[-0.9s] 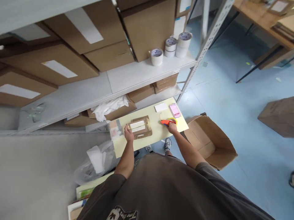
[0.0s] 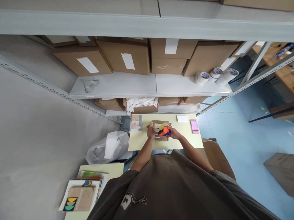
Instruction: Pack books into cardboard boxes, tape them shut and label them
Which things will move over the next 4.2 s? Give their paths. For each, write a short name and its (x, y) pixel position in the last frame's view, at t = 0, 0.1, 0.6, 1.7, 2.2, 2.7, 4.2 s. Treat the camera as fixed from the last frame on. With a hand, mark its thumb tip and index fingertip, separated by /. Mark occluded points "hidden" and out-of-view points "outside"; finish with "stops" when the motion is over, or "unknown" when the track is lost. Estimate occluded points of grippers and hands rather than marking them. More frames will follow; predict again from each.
orange and blue tape dispenser: (165, 131) (165, 132) (163, 131) (170, 129) (166, 127) (166, 127) (177, 126)
left hand: (152, 126)/(150, 123) (152, 126)/(150, 123) (159, 124)/(162, 123) (147, 122)/(148, 122) (148, 125)/(149, 125) (150, 125)/(150, 124) (154, 124)/(152, 123)
right hand: (164, 138)/(164, 131) (164, 138)/(164, 131) (164, 137)/(163, 132) (170, 132)/(174, 131) (164, 129)/(169, 129) (164, 129)/(169, 128) (175, 127)/(179, 128)

